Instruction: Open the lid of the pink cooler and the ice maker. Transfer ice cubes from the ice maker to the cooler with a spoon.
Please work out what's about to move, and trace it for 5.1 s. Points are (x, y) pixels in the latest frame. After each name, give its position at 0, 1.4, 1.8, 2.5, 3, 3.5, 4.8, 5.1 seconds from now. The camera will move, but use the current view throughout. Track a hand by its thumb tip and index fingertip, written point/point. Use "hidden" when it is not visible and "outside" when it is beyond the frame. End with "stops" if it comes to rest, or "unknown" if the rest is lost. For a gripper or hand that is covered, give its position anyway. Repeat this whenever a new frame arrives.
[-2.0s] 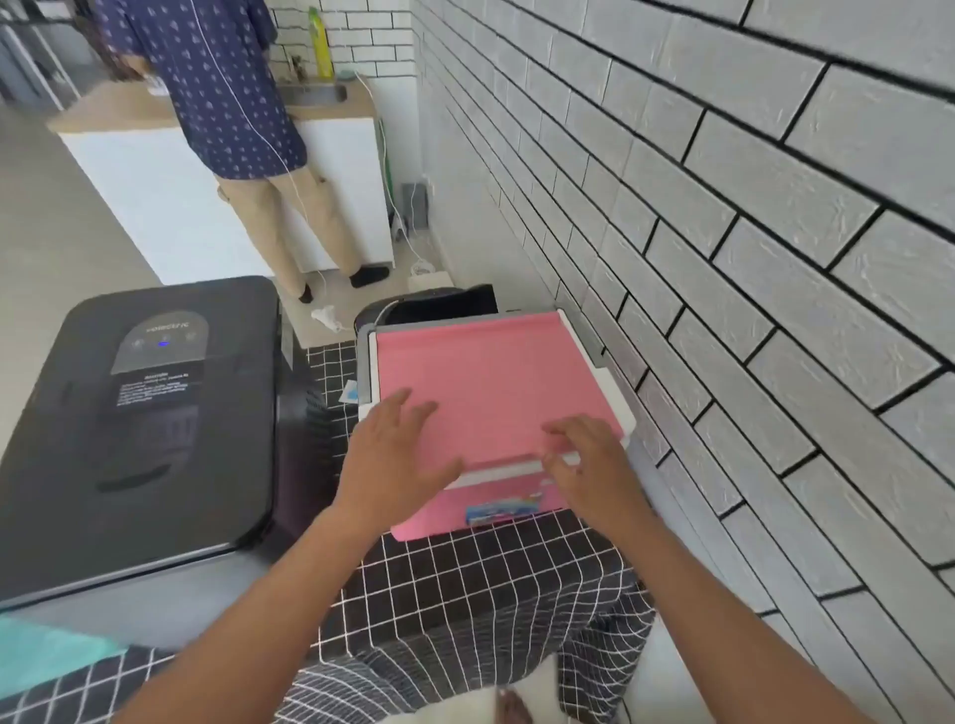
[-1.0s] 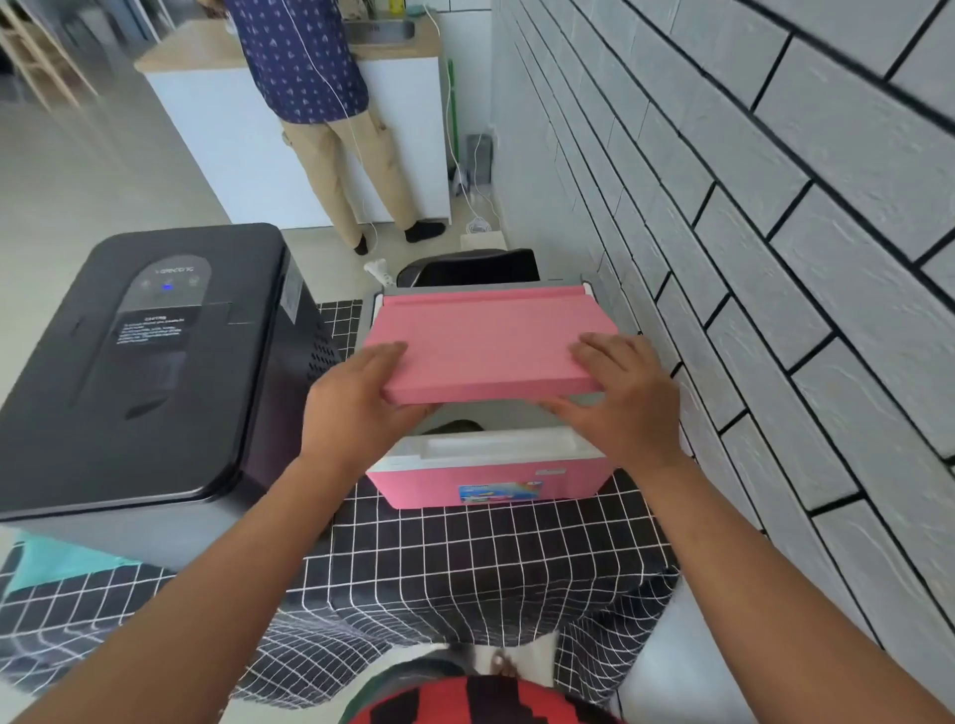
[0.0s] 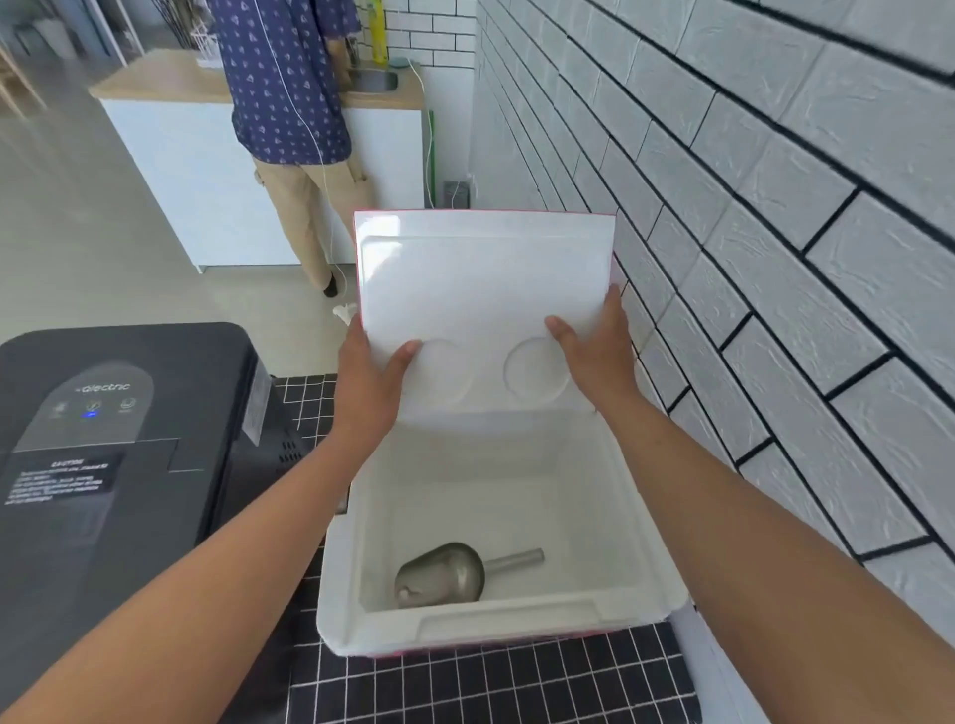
pink and white cooler lid: (485, 311) (484, 348) stops
black ice maker lid: (52, 582) (52, 582) (52, 582) outside (31, 373) (66, 339) (46, 351) (46, 351)
left hand: (415, 336)/(385, 308) (129, 534)/(135, 495) outside outside outside outside (402, 516)/(358, 465) (394, 538)/(349, 466)
right hand: (552, 319)/(600, 285) (311, 505)/(318, 441) (57, 688)/(95, 584) outside/(16, 572) (32, 384)/(136, 311) (105, 408)/(182, 325) (474, 490)/(485, 452) (489, 548)/(485, 511)

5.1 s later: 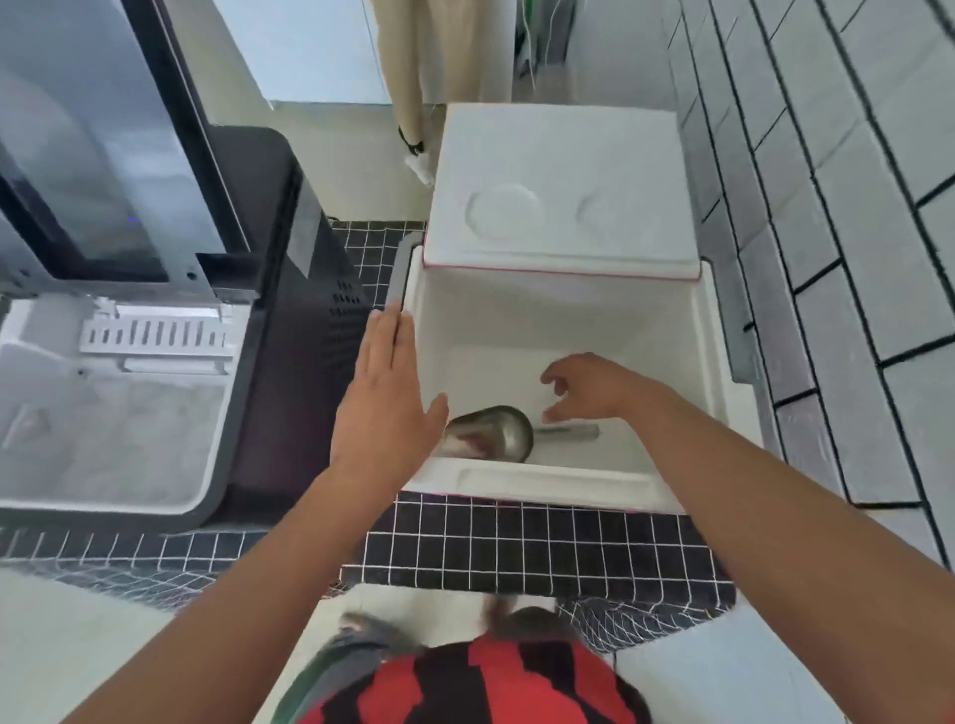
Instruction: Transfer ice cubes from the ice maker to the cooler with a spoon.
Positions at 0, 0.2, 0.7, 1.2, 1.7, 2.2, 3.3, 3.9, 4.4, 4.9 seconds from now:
metal ice scoop: (501, 434) (496, 437) (499, 387) (478, 332) (51, 401) outside (48, 424) (248, 365) (535, 376) (555, 385)
scoopful of ice cubes: hidden hidden hidden hidden hidden hidden (132, 408) (322, 347) (542, 373) hidden
left hand: (441, 392)/(397, 311) (413, 387)/(398, 316) (414, 387)/(401, 315) (325, 361)/(326, 321) outside outside outside (144, 355)/(141, 284) (424, 365)/(387, 303) (409, 376)/(389, 313)
right hand: (540, 418)/(541, 381) (542, 452)/(542, 432) (550, 403)/(554, 400) (525, 376)/(536, 386) (248, 373)/(247, 385) (169, 403)/(162, 425) (194, 408)/(206, 387) (391, 387)/(399, 367) (609, 387)/(604, 382) (617, 388)/(610, 390)

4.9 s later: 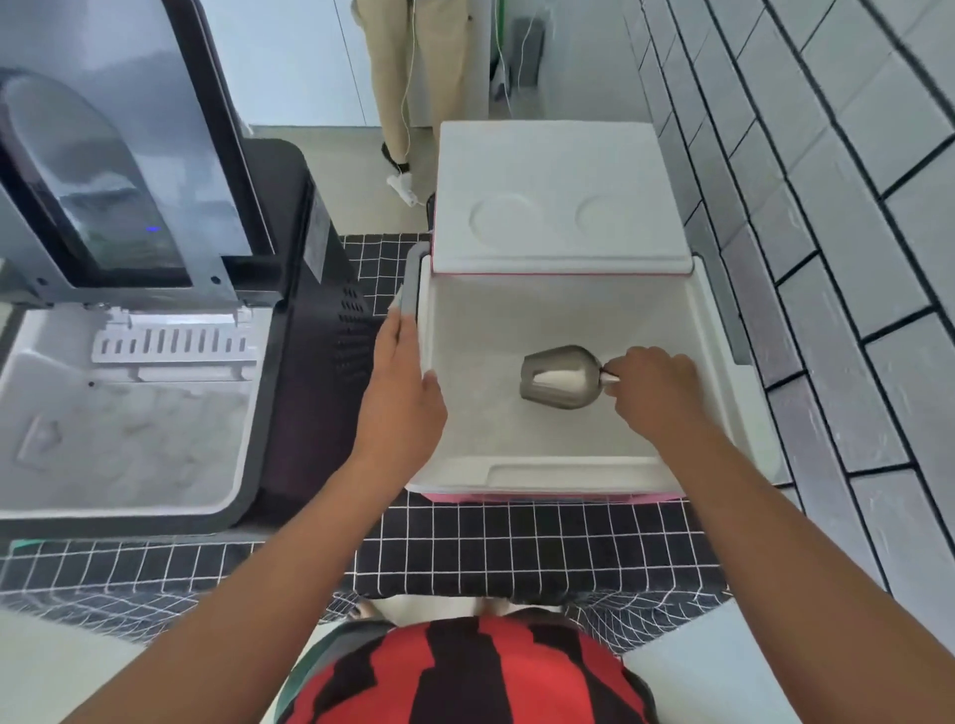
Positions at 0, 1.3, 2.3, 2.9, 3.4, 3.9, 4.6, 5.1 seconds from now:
metal ice scoop: (564, 378) (141, 438) (164, 446) (153, 435) (165, 410) (196, 380) (565, 353) (584, 381)
scoopful of ice cubes: hidden hidden (146, 451) (134, 438) (145, 409) (181, 379) (552, 348) hidden
left hand: (424, 373)/(403, 312) (30, 427)/outside (23, 428)/outside outside outside (28, 402)/outside (433, 332)/(404, 267) (446, 368)/(410, 302)
right hand: (620, 379)/(613, 382) (179, 417)/(173, 418) (196, 437)/(207, 432) (191, 441)/(205, 417) (204, 426)/(219, 401) (245, 401)/(259, 384) (618, 379)/(624, 373) (647, 383)/(638, 382)

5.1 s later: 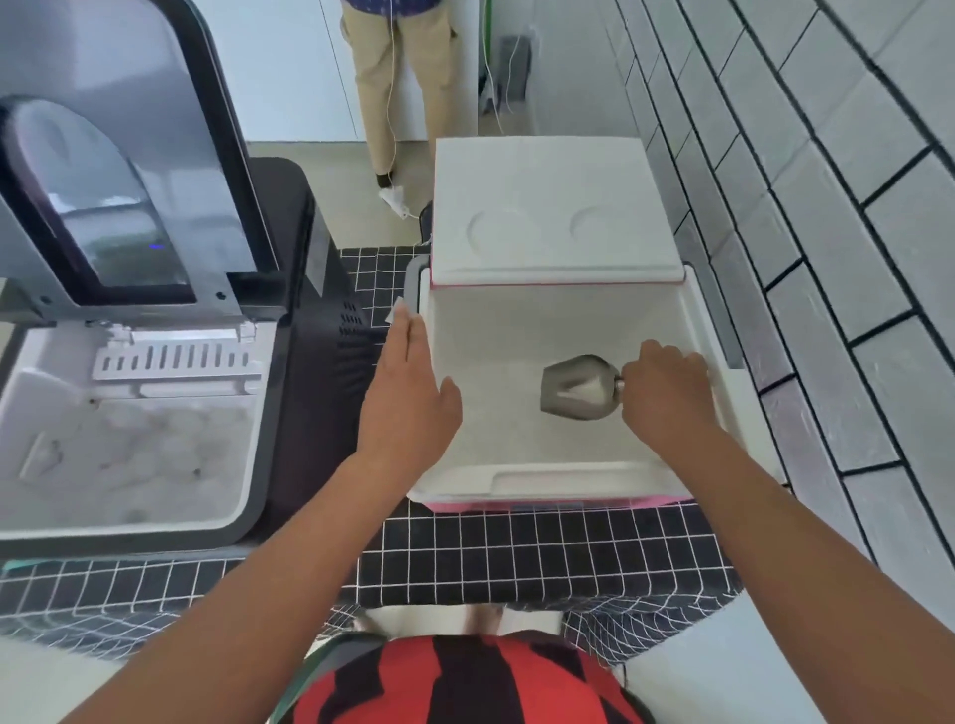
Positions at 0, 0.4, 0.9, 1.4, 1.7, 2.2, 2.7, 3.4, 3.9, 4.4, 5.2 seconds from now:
metal ice scoop: (582, 388) (538, 336) (208, 368) (145, 457) (158, 463) (179, 465) (157, 467) (163, 430) (163, 424) (188, 413) (510, 367)
scoopful of ice cubes: hidden hidden hidden hidden hidden hidden (148, 471) (148, 432) (147, 424) (170, 409) (498, 360)
left hand: (448, 378)/(411, 314) (435, 369)/(410, 310) (50, 404)/(15, 353) (32, 441)/(2, 365) (17, 442)/outside (26, 445)/outside (22, 436)/outside outside/(4, 368) outside/(1, 367) outside (369, 325)/(376, 272)
right hand: (644, 389)/(635, 389) (590, 358)/(599, 373) (282, 373)/(285, 385) (189, 427)/(174, 439) (201, 421)/(191, 434) (210, 440)/(220, 448) (178, 461)/(200, 449) (198, 436)/(211, 411) (202, 440)/(220, 431) (227, 436)/(245, 421) (573, 399)/(601, 423)

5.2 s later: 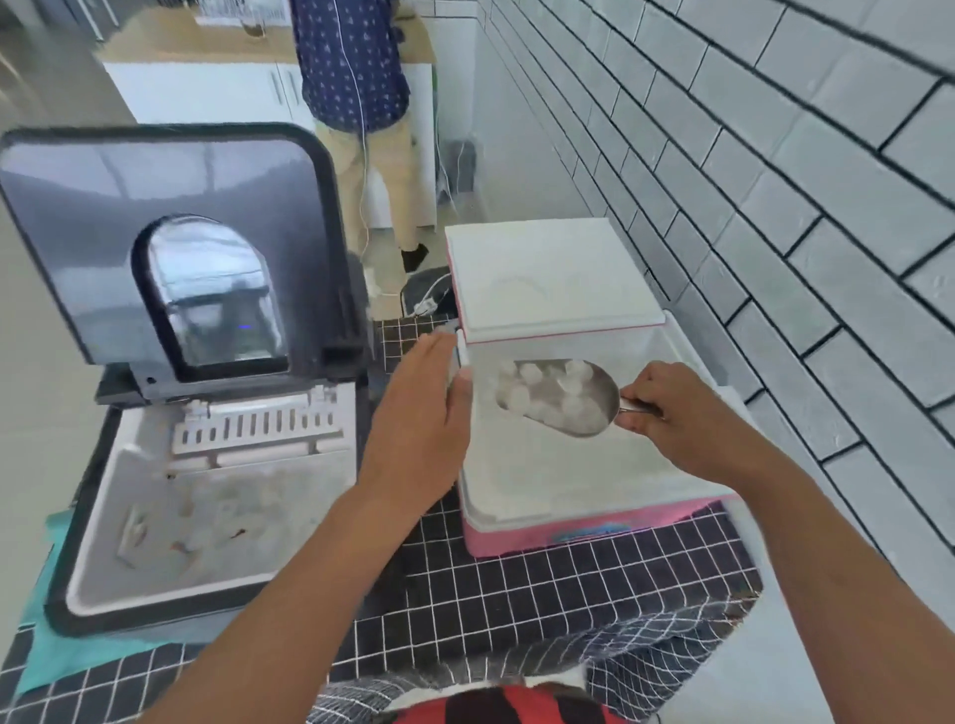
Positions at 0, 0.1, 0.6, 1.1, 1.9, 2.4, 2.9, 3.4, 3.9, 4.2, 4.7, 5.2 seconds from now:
metal ice scoop: (563, 397) (589, 399) (601, 435) (581, 376) (249, 488) (275, 504) (281, 503) (259, 523) (233, 519) (235, 521) (249, 486) (323, 441)
scoopful of ice cubes: (552, 393) (579, 396) hidden hidden hidden hidden hidden hidden hidden hidden hidden hidden
scoopful of ice cubes: hidden hidden hidden hidden hidden hidden hidden (233, 528) (214, 518) (214, 525) (237, 485) (317, 440)
left hand: (462, 369)/(456, 329) (501, 379)/(490, 347) (474, 429)/(455, 372) (481, 393)/(456, 344) (147, 504)/(109, 435) (127, 507)/(98, 432) (134, 502)/(100, 430) (134, 504)/(103, 431) (118, 490)/(101, 432) (114, 486)/(103, 432) (99, 485)/(99, 439) (144, 441)/(157, 386)
right hand: (617, 418)/(651, 429) (638, 417)/(650, 428) (644, 424)/(639, 420) (625, 391)/(631, 395) (309, 468)/(299, 489) (318, 467)/(313, 483) (318, 470)/(321, 482) (304, 504)/(308, 506) (266, 517)/(284, 498) (274, 519)/(287, 503) (299, 499)/(310, 485) (385, 474)/(382, 475)

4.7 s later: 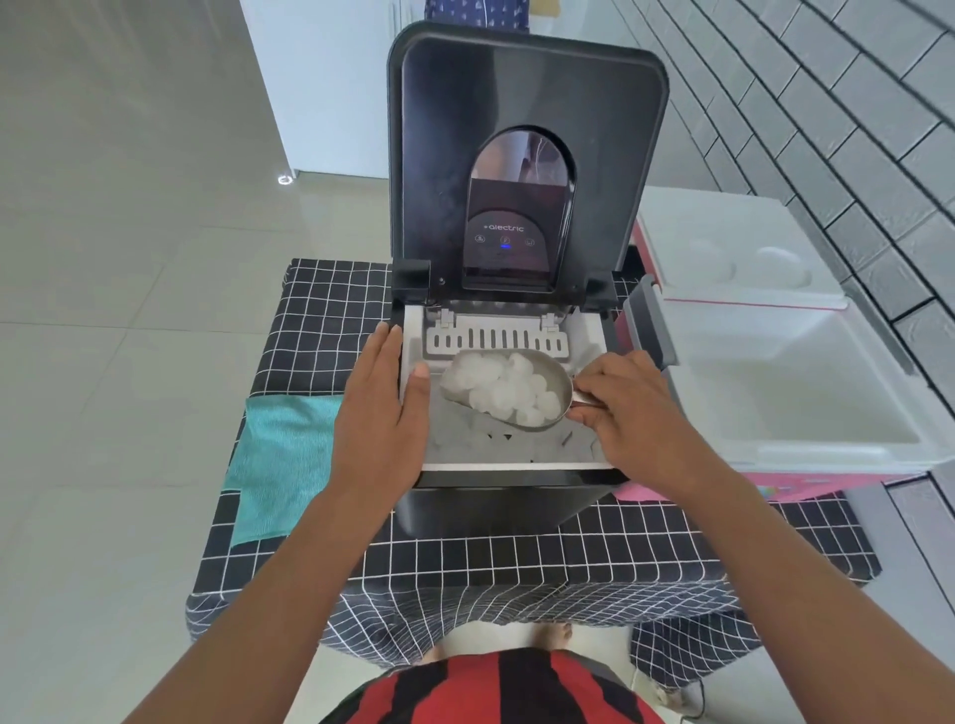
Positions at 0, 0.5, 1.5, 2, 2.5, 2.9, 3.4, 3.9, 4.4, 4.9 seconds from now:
metal ice scoop: (515, 390) (610, 357) (788, 387) (780, 325) (587, 377) (521, 413) (521, 422) (507, 433) (482, 427) (492, 414)
scoopful of ice cubes: (503, 387) (604, 355) hidden hidden hidden hidden hidden hidden hidden hidden
left hand: (418, 363)/(394, 325) (501, 326)/(489, 282) (683, 377)/(655, 326) (690, 310)/(671, 279) (428, 376)/(408, 316) (421, 388)/(407, 310) (417, 380)/(405, 309) (427, 381)/(405, 311) (427, 377)/(405, 310) (427, 363)/(406, 311)
right hand: (568, 407)/(572, 397) (665, 395)/(680, 393) (844, 395)/(841, 397) (825, 354)/(844, 363) (645, 366)/(644, 375) (559, 389)/(552, 396) (566, 390)/(549, 397) (548, 423)/(561, 421) (540, 415)/(528, 416) (542, 422)/(539, 411)

